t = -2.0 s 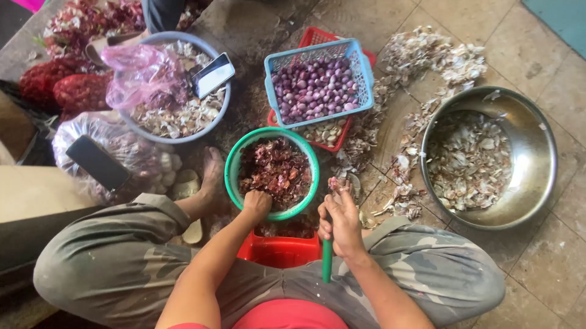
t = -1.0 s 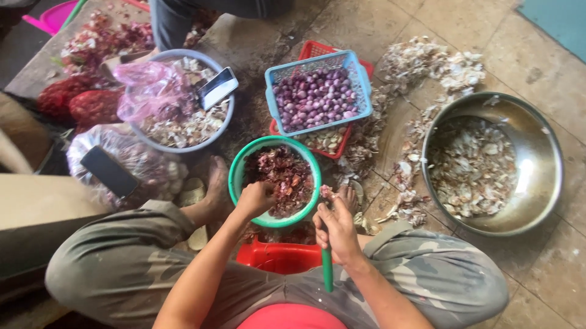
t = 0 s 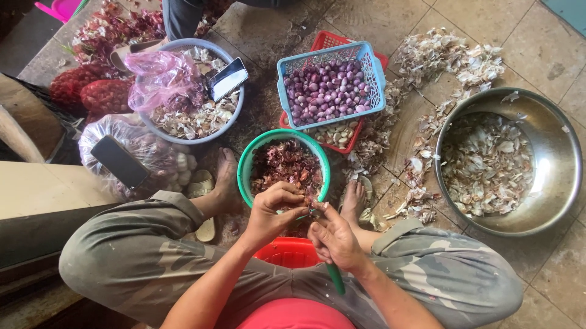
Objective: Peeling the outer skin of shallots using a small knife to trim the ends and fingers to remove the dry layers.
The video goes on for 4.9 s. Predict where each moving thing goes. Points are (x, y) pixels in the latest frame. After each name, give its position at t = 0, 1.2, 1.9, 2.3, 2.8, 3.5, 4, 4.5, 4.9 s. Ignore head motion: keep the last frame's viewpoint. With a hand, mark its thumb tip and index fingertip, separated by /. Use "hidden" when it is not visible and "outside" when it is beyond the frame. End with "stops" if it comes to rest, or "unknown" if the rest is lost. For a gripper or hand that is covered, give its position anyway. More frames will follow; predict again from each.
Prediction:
small shallot: (307, 201) (304, 197) (307, 202) (302, 190) (305, 195) (305, 197) (306, 202) (307, 195) (305, 196)
left hand: (306, 212)/(302, 203) (303, 208)/(301, 194) (308, 211)/(306, 204) (294, 198)/(298, 181) (303, 203)/(303, 190) (303, 205)/(303, 193) (298, 201)/(300, 194) (303, 205)/(307, 186) (305, 206)/(305, 191)
right hand: (314, 226)/(307, 201) (317, 218)/(312, 187) (317, 219)/(314, 188) (330, 204)/(326, 179) (317, 222)/(310, 191) (321, 216)/(315, 188) (329, 208)/(319, 196) (324, 214)/(316, 189) (312, 224)/(310, 191)

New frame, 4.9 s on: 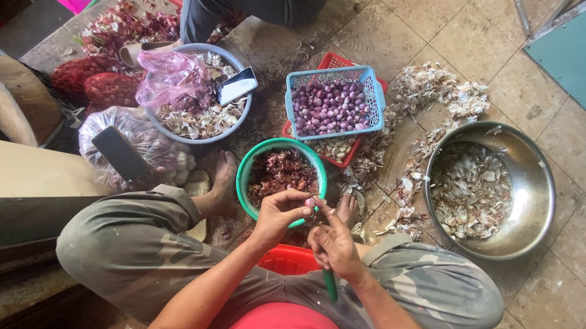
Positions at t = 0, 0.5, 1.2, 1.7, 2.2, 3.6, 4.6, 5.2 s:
small knife with green handle: (327, 271) (327, 270) (328, 267) (329, 273) (328, 271) (342, 247) (342, 243) (332, 263)
left hand: (309, 212)/(309, 199) (310, 216)/(308, 205) (307, 213)/(307, 200) (307, 212)/(305, 196) (306, 215)/(303, 204) (310, 153)/(308, 151) (276, 212)/(277, 212) (307, 203)/(306, 192)
right hand: (316, 230)/(314, 198) (319, 227)/(313, 202) (327, 221)/(319, 199) (323, 226)/(315, 197) (323, 227)/(314, 209) (359, 201)/(350, 199) (359, 199)/(361, 195) (328, 215)/(325, 195)

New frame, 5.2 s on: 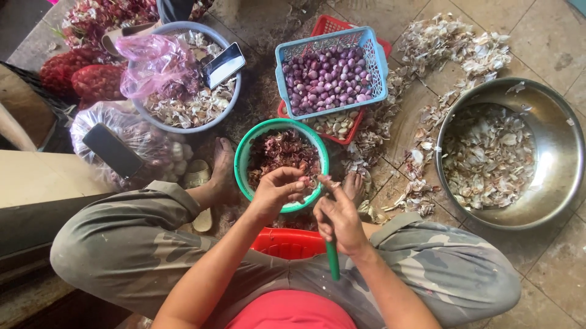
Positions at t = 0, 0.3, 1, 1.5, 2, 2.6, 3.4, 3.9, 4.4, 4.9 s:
small knife with green handle: (331, 246) (327, 254) stops
small shallot: (304, 181) (304, 186) (307, 192) (310, 194) (312, 189) (304, 183) stops
left hand: (303, 185)/(302, 174) (307, 192)/(299, 181) (315, 202)/(307, 188) (317, 204)/(311, 190) (314, 200)/(312, 183) (299, 185)/(296, 178) (311, 197)/(303, 185) (303, 191)/(300, 178) (307, 195)/(302, 180) (303, 190)/(301, 179)
right hand: (323, 198)/(321, 176) (316, 209)/(313, 184) (319, 209)/(313, 192) (326, 202)/(321, 196) (331, 198)/(324, 191) (323, 203)/(319, 185) (318, 209)/(315, 185) (326, 202)/(321, 182) (318, 207)/(316, 183) (321, 205)/(317, 185)

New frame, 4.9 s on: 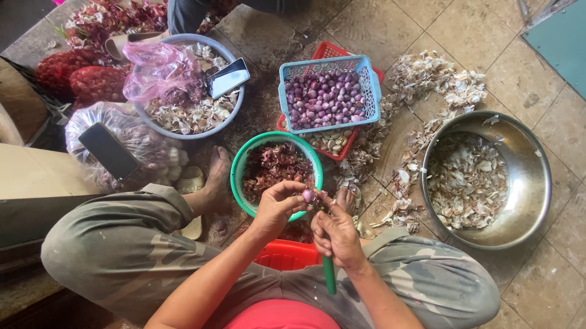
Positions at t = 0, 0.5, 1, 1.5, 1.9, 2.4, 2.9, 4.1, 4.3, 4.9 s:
small knife with green handle: (327, 260) (332, 253) (330, 262) (330, 258) (327, 262) (327, 262) (335, 251) (343, 239) stops
left hand: (305, 198)/(303, 187) (304, 196)/(305, 183) (315, 208)/(310, 195) (306, 200)/(307, 186) (310, 201)/(309, 188) (310, 199)/(308, 185) (297, 188)/(297, 178) (276, 186)/(278, 186) (267, 168)/(267, 168) (278, 204)/(280, 200)
right hand: (322, 212)/(318, 193) (332, 207)/(329, 193) (319, 217)/(317, 195) (329, 208)/(326, 191) (321, 215)/(320, 191) (323, 214)/(319, 195) (344, 201)/(341, 181) (358, 194)/(359, 189) (358, 193)/(358, 187) (354, 195)/(355, 190)

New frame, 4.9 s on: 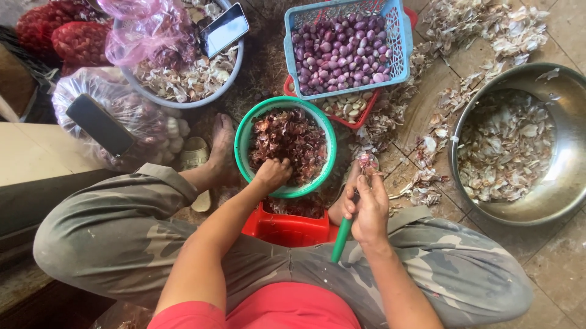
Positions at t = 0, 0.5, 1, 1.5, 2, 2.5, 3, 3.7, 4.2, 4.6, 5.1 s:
small knife with green handle: (346, 225) (343, 237) (336, 254) (330, 261) (329, 258) (328, 261) (326, 263) (330, 260) (327, 267) (327, 266) (333, 250)
small shallot: hidden (309, 170) (308, 186) (311, 191) (306, 188) (304, 192) (309, 197) (303, 183) (305, 195) (306, 198) (304, 185)
left hand: (282, 174)/(285, 170) (305, 178)/(308, 165) (307, 196)/(305, 180) (311, 199)/(307, 186) (303, 188)/(307, 177) (307, 202)/(301, 190) (308, 206)/(306, 198) (300, 192)/(302, 174) (305, 203)/(304, 193) (307, 204)/(304, 195) (299, 191)/(301, 175)
right hand: (363, 175)/(364, 168) (347, 184)/(345, 169) (333, 202)/(325, 180) (320, 212)/(317, 186) (326, 205)/(321, 185) (321, 211)/(314, 181) (316, 217)/(315, 184) (327, 207)/(322, 179) (313, 224)/(316, 189) (316, 220)/(316, 190) (338, 197)/(340, 173)

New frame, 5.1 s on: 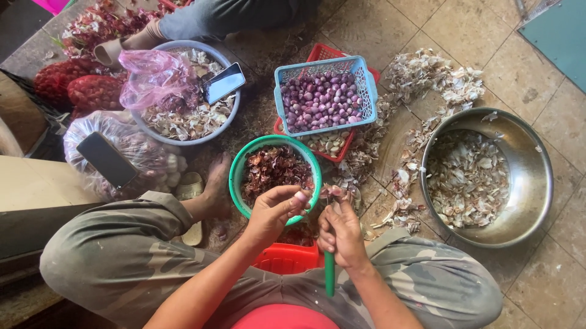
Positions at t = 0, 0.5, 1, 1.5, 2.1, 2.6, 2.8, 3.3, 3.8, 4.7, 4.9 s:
small knife with green handle: (330, 257) (326, 270) (326, 269) (325, 264) (334, 260) (337, 239) (343, 239) (342, 237) (336, 241) (328, 264) (321, 267)
small shallot: (301, 196) (301, 202) (303, 204) (300, 199) (292, 187) hidden hidden hidden hidden hidden hidden
left hand: (298, 201)/(299, 188) (302, 211)/(302, 190) (304, 212)/(302, 200) (297, 206)/(298, 190) (285, 191)/(286, 180) (317, 130)/(311, 114) (293, 180)/(283, 184) (255, 190)/(254, 191) (257, 196)/(259, 194) (298, 206)/(292, 189) (300, 216)/(293, 200)
right hand: (331, 207)/(331, 188) (313, 229)/(309, 197) (316, 225)/(313, 201) (323, 218)/(319, 196) (334, 216)/(335, 196) (351, 196)/(350, 200) (356, 195)/(355, 191) (356, 195)/(357, 196) (345, 195)/(347, 191) (314, 220)/(311, 198) (304, 226)/(302, 202)

